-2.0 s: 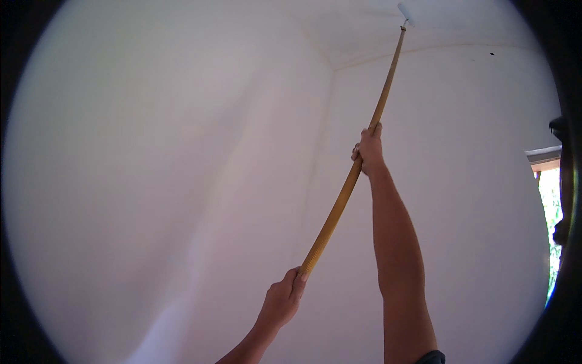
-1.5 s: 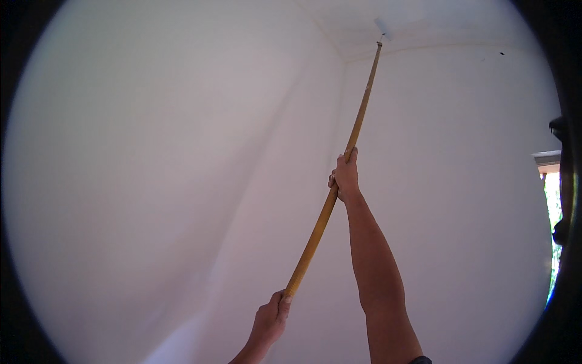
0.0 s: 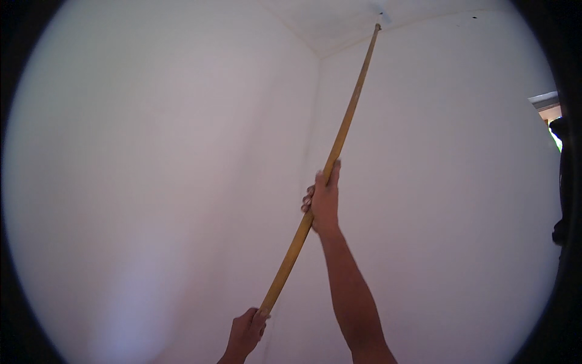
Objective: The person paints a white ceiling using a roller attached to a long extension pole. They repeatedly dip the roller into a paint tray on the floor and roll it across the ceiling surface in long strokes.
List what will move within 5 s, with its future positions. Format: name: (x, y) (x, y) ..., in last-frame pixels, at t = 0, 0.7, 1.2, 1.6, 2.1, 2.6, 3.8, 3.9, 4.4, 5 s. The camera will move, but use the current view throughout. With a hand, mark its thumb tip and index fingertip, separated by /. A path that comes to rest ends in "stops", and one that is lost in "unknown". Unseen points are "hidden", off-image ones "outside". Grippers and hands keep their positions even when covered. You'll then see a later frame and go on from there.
paint roller on long yellow pole: (334, 157) (338, 166) (341, 161) (340, 159) (335, 159) (326, 158) (316, 156) (319, 157) (329, 158) (339, 163)
left hand: (266, 313)/(264, 317) (267, 296)/(262, 304) (269, 295)/(260, 301) (265, 301)/(256, 308) (263, 305)/(253, 313) (267, 312)/(256, 320) (272, 313)/(265, 324) (272, 313)/(263, 323) (267, 308)/(256, 315) (266, 302)/(257, 308)
right hand: (321, 172)/(336, 162) (333, 160)/(352, 149) (330, 162)/(350, 152) (326, 168)/(343, 159) (318, 171)/(332, 162) (307, 170)/(318, 161) (298, 169)/(305, 158) (299, 168)/(306, 158) (314, 164)/(319, 156) (323, 162)/(336, 151)

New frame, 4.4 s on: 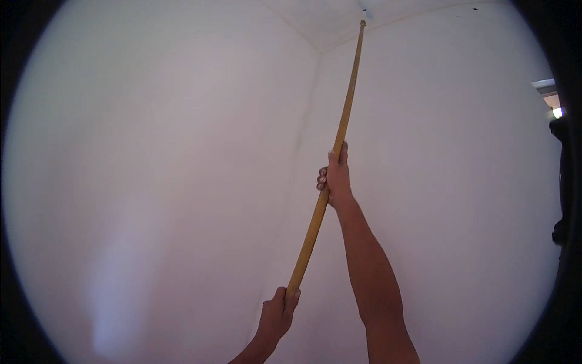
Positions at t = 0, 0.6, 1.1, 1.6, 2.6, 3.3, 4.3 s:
right hand: (332, 152)/(343, 146) (337, 147)/(352, 136) (336, 152)/(352, 143) (332, 159)/(346, 152) (325, 157)/(338, 148) (332, 149)/(346, 140) (330, 156)/(349, 142)

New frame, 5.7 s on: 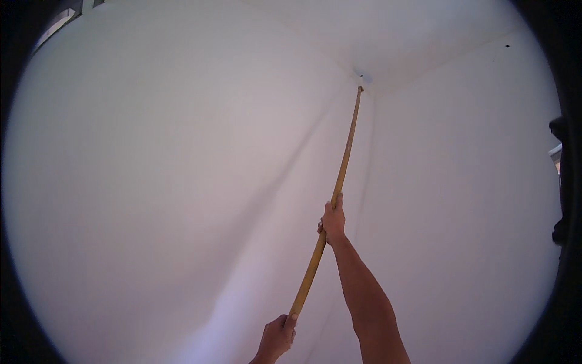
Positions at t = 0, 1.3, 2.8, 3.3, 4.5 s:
right hand: (327, 204)/(340, 194) (333, 201)/(349, 189) (326, 202)/(341, 189) (325, 203)/(339, 189) (330, 191)/(348, 174)

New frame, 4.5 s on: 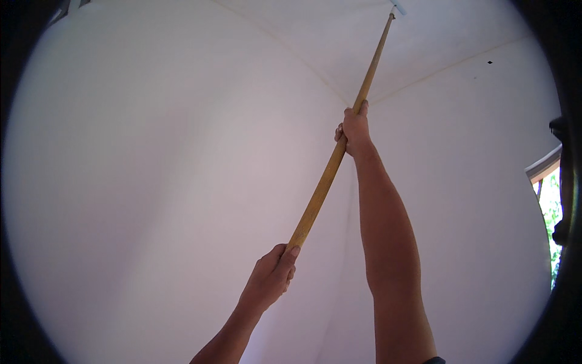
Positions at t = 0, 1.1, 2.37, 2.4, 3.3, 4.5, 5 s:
paint roller on long yellow pole: (361, 99) (356, 105) (356, 108) (356, 106) (370, 98) (344, 133) (392, 92)
left hand: (296, 246)/(299, 261) (299, 251)/(301, 278) (295, 261)/(287, 279) (295, 260)/(287, 278) (310, 246)/(308, 266) (283, 265)/(278, 277) (344, 193)/(333, 215)
right hand: (347, 110)/(364, 103) (339, 126)/(352, 121) (343, 122)/(352, 122) (344, 121)/(353, 120) (363, 113)/(377, 108) (334, 144)/(345, 143) (386, 105)/(394, 106)

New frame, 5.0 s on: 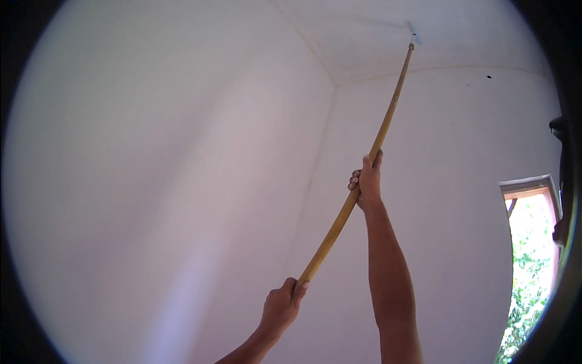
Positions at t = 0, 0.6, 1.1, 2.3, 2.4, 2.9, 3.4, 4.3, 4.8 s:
paint roller on long yellow pole: (376, 149) (360, 156) (334, 149) (341, 153) (341, 153) (342, 155) (343, 154) (333, 151) (325, 150)
left hand: (307, 280)/(297, 293) (298, 281)/(293, 291) (296, 280)/(290, 295) (280, 274)/(275, 283) (279, 270)/(274, 282) (278, 263)/(272, 274) (274, 264)/(268, 274) (276, 274)/(268, 286) (271, 276)/(267, 283)
right hand: (366, 157)/(377, 151) (349, 162)/(360, 156) (322, 160)/(330, 155) (334, 160)/(345, 154) (335, 159)/(347, 154) (338, 156)/(350, 151) (334, 159)/(346, 155) (319, 160)/(326, 154) (314, 160)/(319, 154)

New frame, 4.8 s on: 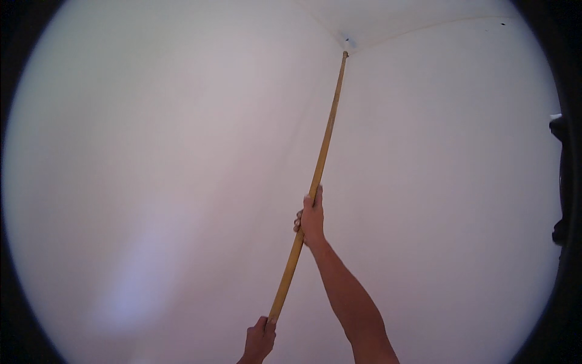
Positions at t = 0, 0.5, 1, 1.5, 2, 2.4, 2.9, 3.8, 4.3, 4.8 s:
paint roller on long yellow pole: (316, 183) (320, 182) (321, 184) (322, 183) (312, 182) (262, 260) hidden hidden hidden hidden
left hand: (272, 319)/(272, 326) (273, 315)/(274, 324) (271, 308)/(274, 318) (266, 316)/(270, 328) (267, 319)/(261, 327) outside unknown
right hand: (308, 196)/(319, 187) (313, 192)/(327, 183) (316, 190)/(333, 177) (311, 193)/(327, 182) (297, 193)/(316, 183) (252, 279)/(289, 251) unknown

